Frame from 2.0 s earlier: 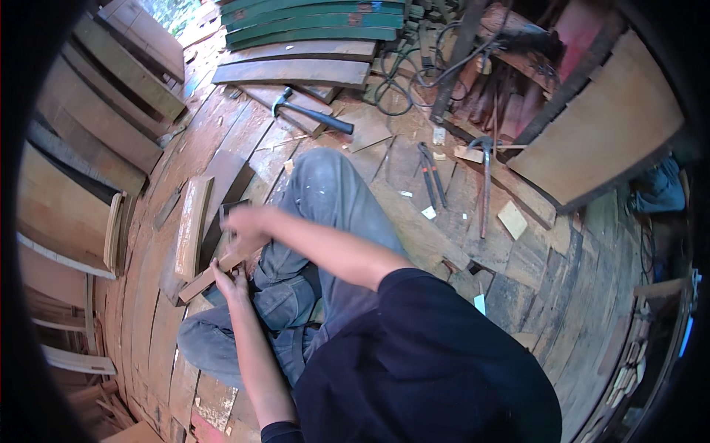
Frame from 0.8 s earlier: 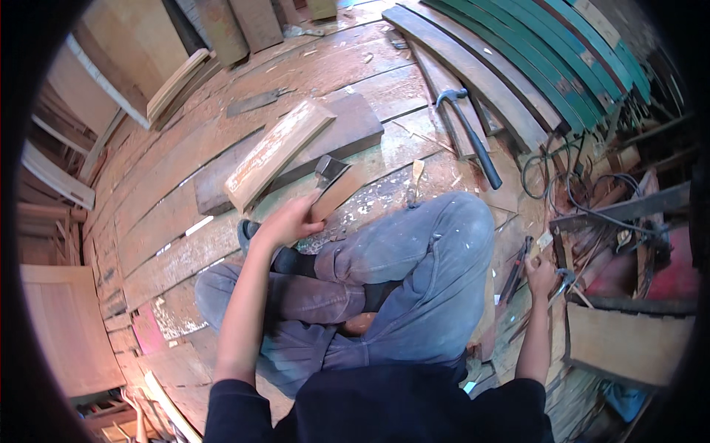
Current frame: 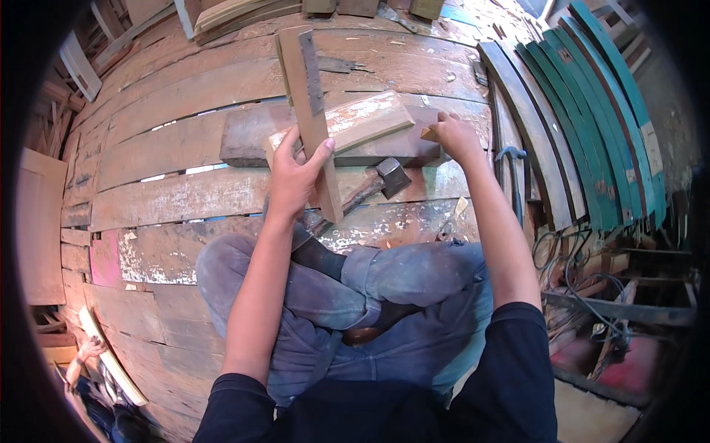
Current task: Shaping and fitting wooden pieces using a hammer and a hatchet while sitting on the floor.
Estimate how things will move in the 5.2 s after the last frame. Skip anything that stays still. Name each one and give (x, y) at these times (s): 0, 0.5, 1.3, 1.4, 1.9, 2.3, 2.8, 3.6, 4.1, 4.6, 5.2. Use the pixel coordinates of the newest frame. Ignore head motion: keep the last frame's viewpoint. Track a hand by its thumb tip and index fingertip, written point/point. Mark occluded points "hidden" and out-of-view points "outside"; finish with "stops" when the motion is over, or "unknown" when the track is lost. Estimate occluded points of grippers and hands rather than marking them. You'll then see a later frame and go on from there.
long wooden stick with a dark strip at one end: (312, 124) (323, 126) (291, 126) (292, 120) (299, 122) (306, 126) (302, 130) (293, 127) (294, 128) (300, 127) (303, 132)
short heavy hammer with a dark block head: (372, 188) (372, 188) (393, 200) (397, 197) (594, 107) (458, 139) (434, 163) (370, 232) stops
small pale wood block: (430, 133) (424, 138) (411, 146) (411, 146) (411, 146) (411, 146) (411, 146) (411, 146) (368, 177) (429, 137) (382, 109)
left hand: (334, 141)/(325, 125) (341, 145)/(330, 124) (314, 134)/(306, 117) (312, 132)/(304, 116) (316, 134)/(308, 117) (326, 138)/(317, 122) (322, 137)/(312, 121) (312, 130)/(303, 114) (311, 132)/(306, 119) (319, 134)/(313, 119) (318, 138)/(313, 124)
right hand: (443, 134)/(438, 133) (452, 142)/(443, 125) (388, 220)/(398, 202) (394, 222)/(404, 205) (611, 141)/(577, 115) (465, 154)/(455, 170) (439, 175)/(433, 191) (395, 228)/(402, 209) (392, 179)/(393, 160) (449, 130)/(449, 116) (415, 235)/(419, 214)

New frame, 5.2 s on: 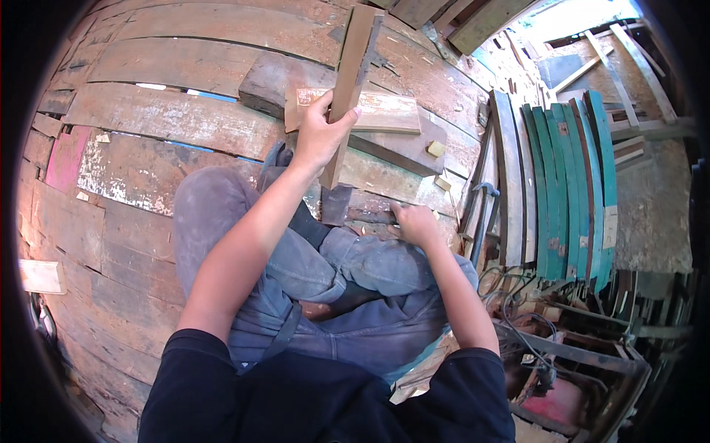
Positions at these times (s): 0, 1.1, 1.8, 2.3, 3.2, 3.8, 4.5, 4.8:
long wooden stick with a dark strip at one end: (346, 97) (343, 110) (328, 89) (331, 91) (345, 100) (349, 104) (342, 94) (333, 87)
short heavy hammer with a dark block head: (359, 210) (448, 172) (361, 196) (368, 197) (368, 197) (368, 197) (364, 200) (362, 205)
pale wedge-shaped wood chunk: (443, 183) (443, 183) (443, 183) (443, 183) (453, 183) (428, 146) stops
left hand: (360, 108)/(355, 95) (360, 108)/(354, 101) (343, 86)/(337, 75) (347, 87)/(341, 75) (361, 105)/(354, 95) (364, 111)/(357, 99) (359, 101)/(352, 89) (349, 97)/(345, 88)
right hand: (389, 229)/(397, 212) (442, 190)/(438, 199) (385, 215)/(393, 201) (452, 181)/(453, 177) (441, 185)/(454, 177) (423, 156)/(431, 144) (385, 219)/(383, 200) (387, 217)/(388, 200)

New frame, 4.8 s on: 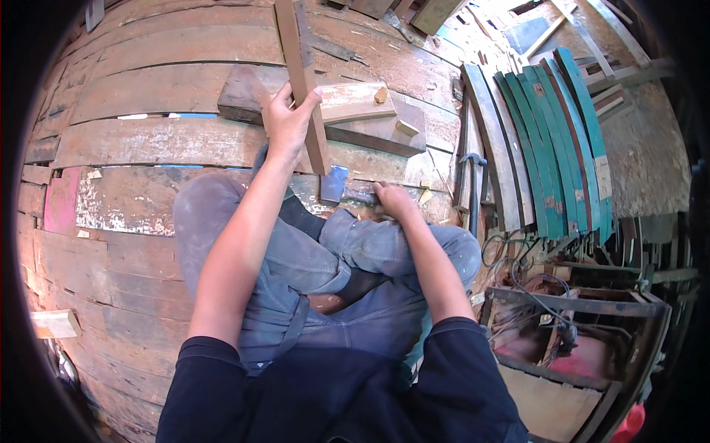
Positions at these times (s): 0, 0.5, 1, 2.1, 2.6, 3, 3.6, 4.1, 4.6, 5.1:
long wooden stick with a dark strip at one end: (303, 84) (280, 80) (289, 84) (284, 83) (291, 89) (294, 90) (288, 89) (298, 94) (293, 90) (296, 95)
short heavy hammer with a dark block head: (352, 193) (433, 134) (417, 145) (429, 145) (570, 167) (422, 142) (438, 136) (581, 180) (421, 142) (555, 142)
left hand: (319, 90)/(315, 83) (294, 80)/(291, 77) (300, 80)/(299, 79) (299, 84)/(295, 79) (299, 83)/(297, 80) (304, 87)/(299, 82) (301, 91)/(297, 83) (310, 95)/(305, 89) stops
right hand: (379, 202)/(376, 185) (433, 167)/(441, 159) (405, 171)/(411, 174) (414, 167)/(409, 174) (534, 171)/(513, 162) (405, 165)/(402, 172) (420, 162)/(414, 168) (538, 179)/(520, 162) (407, 167)/(403, 173) (514, 162)/(502, 157)

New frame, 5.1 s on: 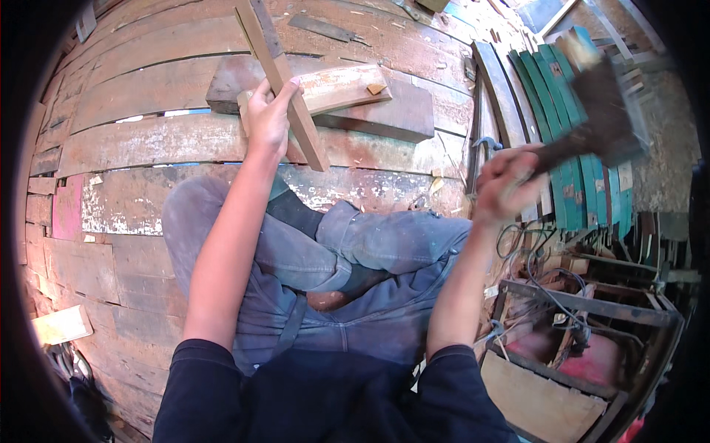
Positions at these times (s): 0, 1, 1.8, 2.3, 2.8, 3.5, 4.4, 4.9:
long wooden stick with a dark strip at one end: (284, 83) (288, 85) (292, 91) (294, 88) (253, 75) (252, 78) (274, 85) (273, 85)
short heavy hammer with a dark block head: (582, 133) (430, 125) (495, 107) (429, 131) (410, 155) (385, 180) stops
small pale wood block: (375, 89) (375, 89) (375, 89) (375, 89) (375, 89) (375, 89) (375, 89) (414, 85)
pale wedge-shaped wood chunk: (413, 115) (413, 115) (413, 115) (413, 115) (413, 115) (413, 115) (439, 139) (432, 159)
left hand: (294, 80)/(293, 75) (300, 84)/(298, 79) (305, 86)/(303, 83) (305, 83)/(302, 79) (251, 57)/(249, 45) (256, 62)/(254, 55) (277, 70)/(275, 62) (278, 72)/(275, 63)
right hand: (532, 155)/(519, 146) (419, 151)/(416, 162) (478, 129)/(464, 149) (425, 145)/(424, 160) (419, 175)/(427, 174) (305, 184)/(294, 173) (443, 144)/(445, 131) (380, 112)/(379, 102)

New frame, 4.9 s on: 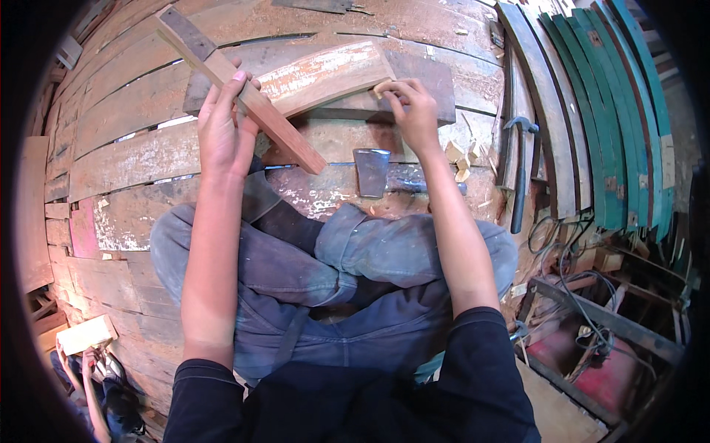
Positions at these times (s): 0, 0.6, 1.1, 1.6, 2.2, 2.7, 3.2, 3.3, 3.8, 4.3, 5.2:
long wooden stick with a dark strip at one end: (240, 91) (242, 91) (243, 93) (244, 92) (245, 97) (246, 93) (246, 94) (246, 93) (253, 96) (270, 86) (264, 86)
small pale wood block: (384, 87) (429, 97) (431, 89) (424, 85) (422, 92) (418, 87) (425, 89) (426, 89) (423, 89) (538, 142) hidden
left hand: (237, 76)/(240, 62) (239, 77)/(241, 63) (241, 77)/(243, 63) (243, 78)/(245, 64) (242, 82)/(245, 68) (243, 78)/(247, 64) (243, 78)/(247, 65) (243, 78)/(247, 65) (251, 81)/(255, 69) (284, 83)/(283, 70) (276, 86)/(274, 73)
right hand: (386, 96)/(384, 84) (432, 94)/(445, 100) (438, 95)/(441, 73) (432, 93)/(439, 74) (428, 100)/(431, 86) (421, 95)/(425, 75) (426, 98)/(433, 82) (427, 98)/(434, 81) (425, 99)/(431, 82) (545, 143)/(539, 140) (475, 129)/(485, 130)

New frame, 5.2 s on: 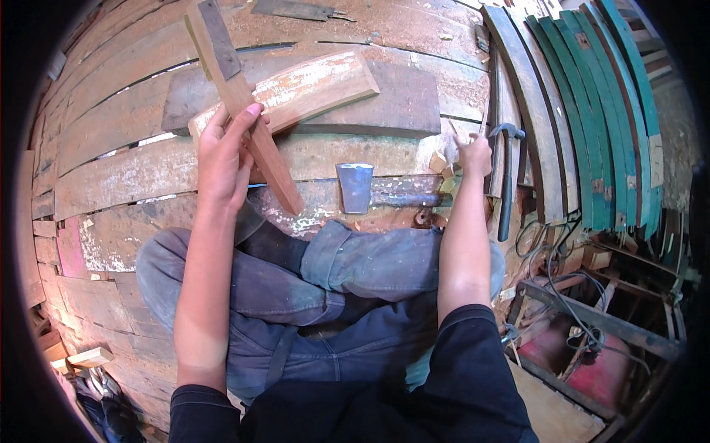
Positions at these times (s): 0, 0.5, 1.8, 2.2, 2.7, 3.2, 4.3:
left hand: (254, 106)/(252, 90) (255, 105)/(254, 90) (260, 108)/(259, 92) (264, 109)/(263, 92) stops
right hand: (460, 137)/(470, 137) (458, 147)/(467, 142) (408, 112)/(412, 104) (425, 109)/(429, 99) (422, 104)/(425, 94) (417, 102)/(421, 92) (424, 102)/(425, 94)

